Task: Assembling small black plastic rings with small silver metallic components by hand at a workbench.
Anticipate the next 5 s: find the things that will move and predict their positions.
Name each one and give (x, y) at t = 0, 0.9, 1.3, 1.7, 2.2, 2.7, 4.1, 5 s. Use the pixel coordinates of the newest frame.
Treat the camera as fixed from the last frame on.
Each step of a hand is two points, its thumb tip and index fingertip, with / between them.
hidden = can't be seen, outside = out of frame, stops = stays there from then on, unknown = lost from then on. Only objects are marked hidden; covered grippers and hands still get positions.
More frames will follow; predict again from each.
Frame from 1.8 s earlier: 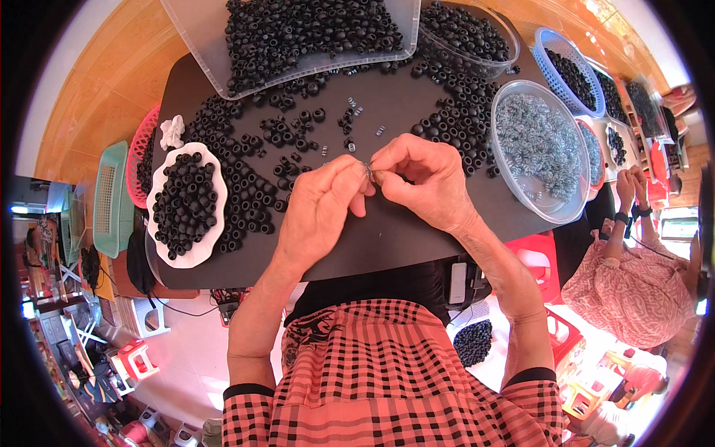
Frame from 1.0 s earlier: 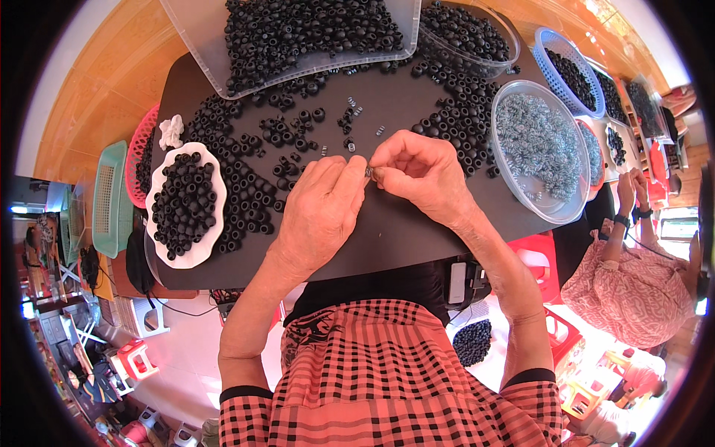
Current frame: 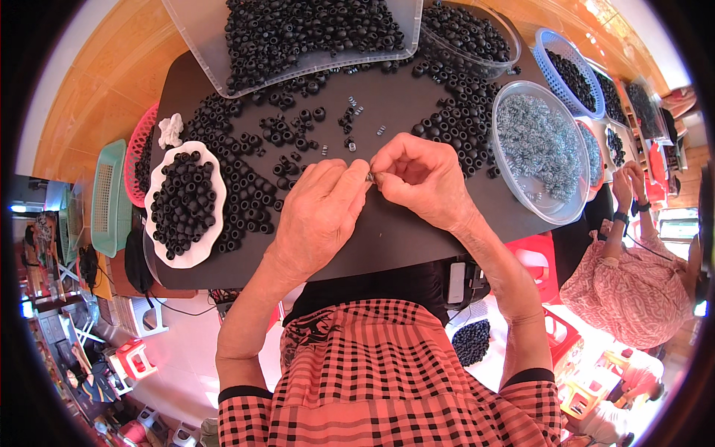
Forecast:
small silver metal component: (370, 177) (363, 180) (363, 177) (390, 120) (404, 97) (396, 94) stops
small silver metal component: hidden hidden hidden (363, 168) (363, 168) (363, 168) (363, 168) (337, 171)
left hand: (359, 187)/(364, 165) (352, 182)/(361, 171) (355, 179)/(360, 179) (337, 161)/(349, 157) (331, 164)/(344, 155) (342, 173)/(351, 165) (328, 207)/(344, 245) (338, 219)/(343, 210)
right hand: (378, 179)/(377, 172) (373, 181)/(369, 173) (373, 179)/(368, 172) (402, 127)/(397, 118) (420, 97)/(413, 91) (444, 63)/(430, 55) (422, 134)/(409, 130) (349, 179)/(330, 168)

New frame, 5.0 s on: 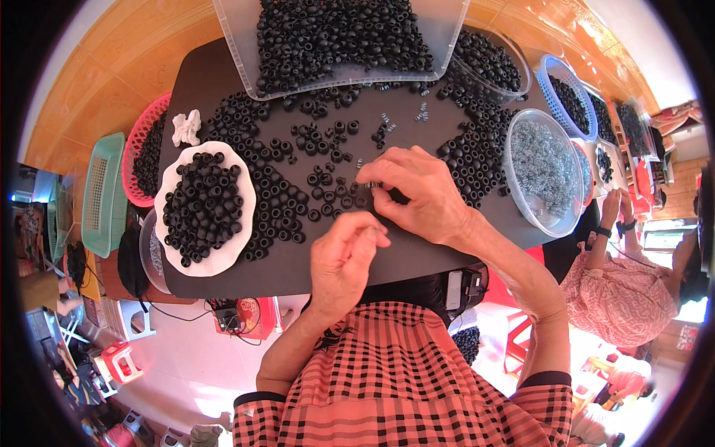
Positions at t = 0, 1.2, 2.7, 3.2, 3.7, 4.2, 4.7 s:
small silver metal component: (372, 184) (384, 210) (390, 213) (394, 211) (414, 156) (415, 152) hidden
left hand: (372, 231)/(378, 222) (374, 210)/(378, 200) (377, 218)/(384, 206) (382, 207)/(392, 217) (372, 205)/(379, 205) (385, 239)/(391, 237) (385, 239)/(391, 238)
right hand: (382, 193)/(368, 182) (395, 210)/(392, 203) (401, 215)/(396, 212) (400, 211)/(399, 205) (424, 163)/(424, 157) (426, 159)/(428, 153) (457, 157)/(456, 152)

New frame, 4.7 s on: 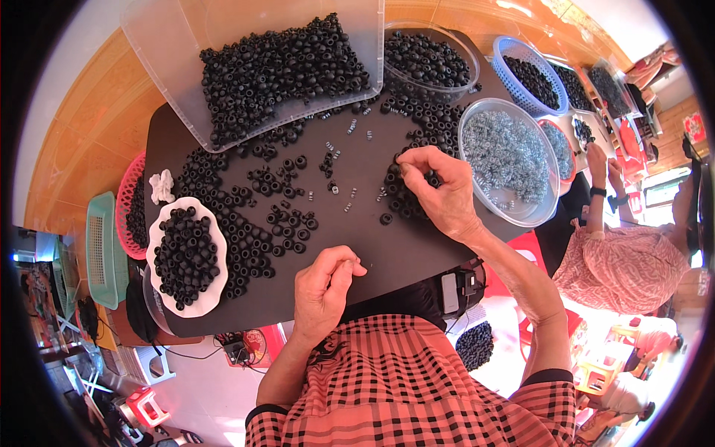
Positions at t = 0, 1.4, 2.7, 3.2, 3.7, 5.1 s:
crumpled white tissue: (161, 187) (157, 188) (142, 168) (164, 181) (160, 188) (160, 188)
left hand: (347, 262)/(353, 259) (162, 193)/(153, 180) (131, 165)/(136, 161) (156, 173)/(153, 157) (272, 250)/(272, 242) (325, 259)/(330, 244)
right hand: (405, 169)/(403, 164) (204, 191)/(202, 185) (222, 149)/(219, 152) (325, 119)/(316, 119) (304, 198)/(293, 189) (370, 169)/(364, 160)

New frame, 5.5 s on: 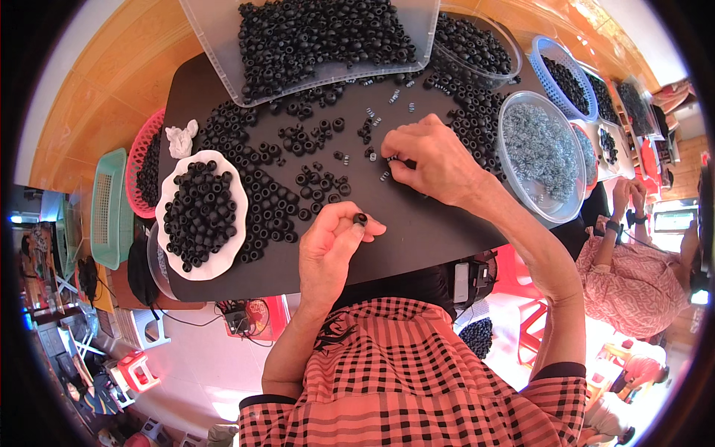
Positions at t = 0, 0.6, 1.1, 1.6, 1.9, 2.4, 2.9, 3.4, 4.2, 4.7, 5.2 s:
black plastic ring: (360, 219) (355, 216) (360, 217) (358, 216) (359, 216) (371, 217) (373, 214) (375, 211) (380, 209) hidden hidden
small silver metal component: (389, 159) (358, 215) hidden hidden hidden hidden hidden hidden hidden hidden hidden
left hand: (354, 229)/(364, 210) (353, 220)/(359, 205) (358, 222)/(363, 211) (354, 221)/(361, 209) (354, 222)/(361, 206) (365, 223)/(376, 208) (371, 221)/(376, 205) (368, 217)/(378, 202) (374, 217)/(382, 206) (368, 210)/(383, 203) (380, 218)/(386, 205)
right hand: (398, 163)/(391, 157) (372, 216)/(355, 208) (356, 160)/(351, 153) (358, 169)/(356, 161) (374, 212)/(368, 209) (386, 213)/(374, 211) (387, 211)/(377, 206) (387, 225)/(372, 200) (384, 221)/(381, 193) (433, 126)/(438, 106) (387, 92)/(382, 85)

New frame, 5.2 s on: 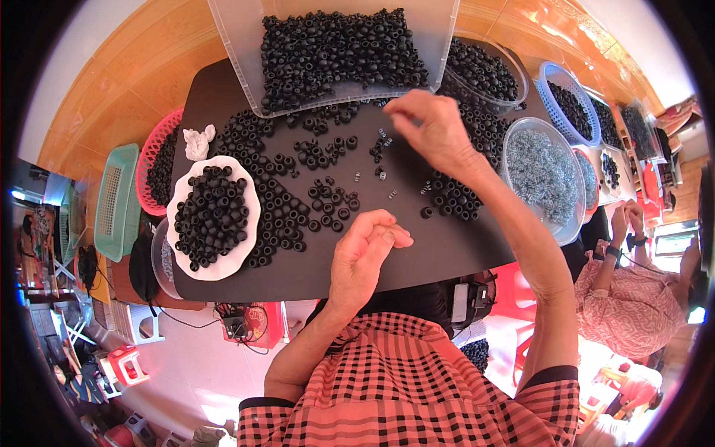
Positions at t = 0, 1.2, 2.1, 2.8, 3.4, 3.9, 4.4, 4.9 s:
black plastic ring: (352, 142) (379, 217) (355, 233) (368, 236) (373, 227) (385, 231) stops
left hand: (386, 234)/(393, 221) (375, 223)/(378, 209) (359, 240)/(363, 230) (364, 241)/(371, 232) (369, 228)/(380, 220) (380, 234)/(391, 226) stops
right hand: (399, 114)/(396, 106) (393, 224)/(392, 211) (426, 220)/(426, 213) (367, 181)/(359, 179) (388, 229)/(379, 220) (408, 205)/(403, 200) (405, 179)/(397, 174) (406, 225)/(394, 222)

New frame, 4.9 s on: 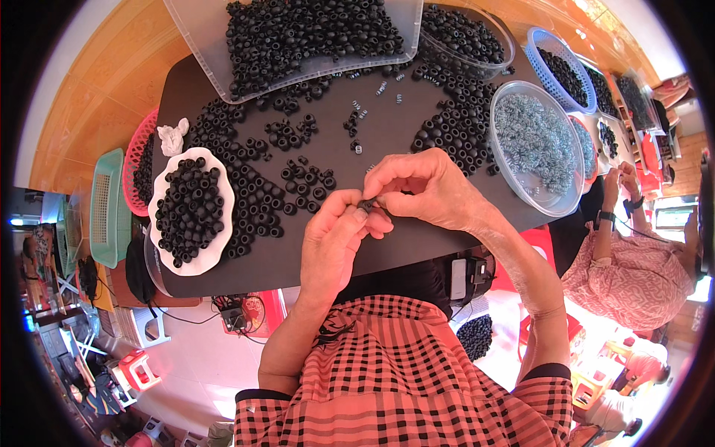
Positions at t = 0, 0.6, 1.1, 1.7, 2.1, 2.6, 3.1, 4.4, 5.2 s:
black plastic ring: (365, 206) (367, 207) (367, 208) (364, 203) (364, 205) (371, 207) (367, 204) (461, 6) hidden
right hand: (385, 201)/(372, 199) (380, 208)/(368, 201) (385, 205)/(370, 201) (374, 213)/(360, 192) (381, 208)/(363, 195) (385, 203)/(373, 198) (377, 214)/(367, 190) (457, 17)/(463, 9) (338, 120)/(333, 110)

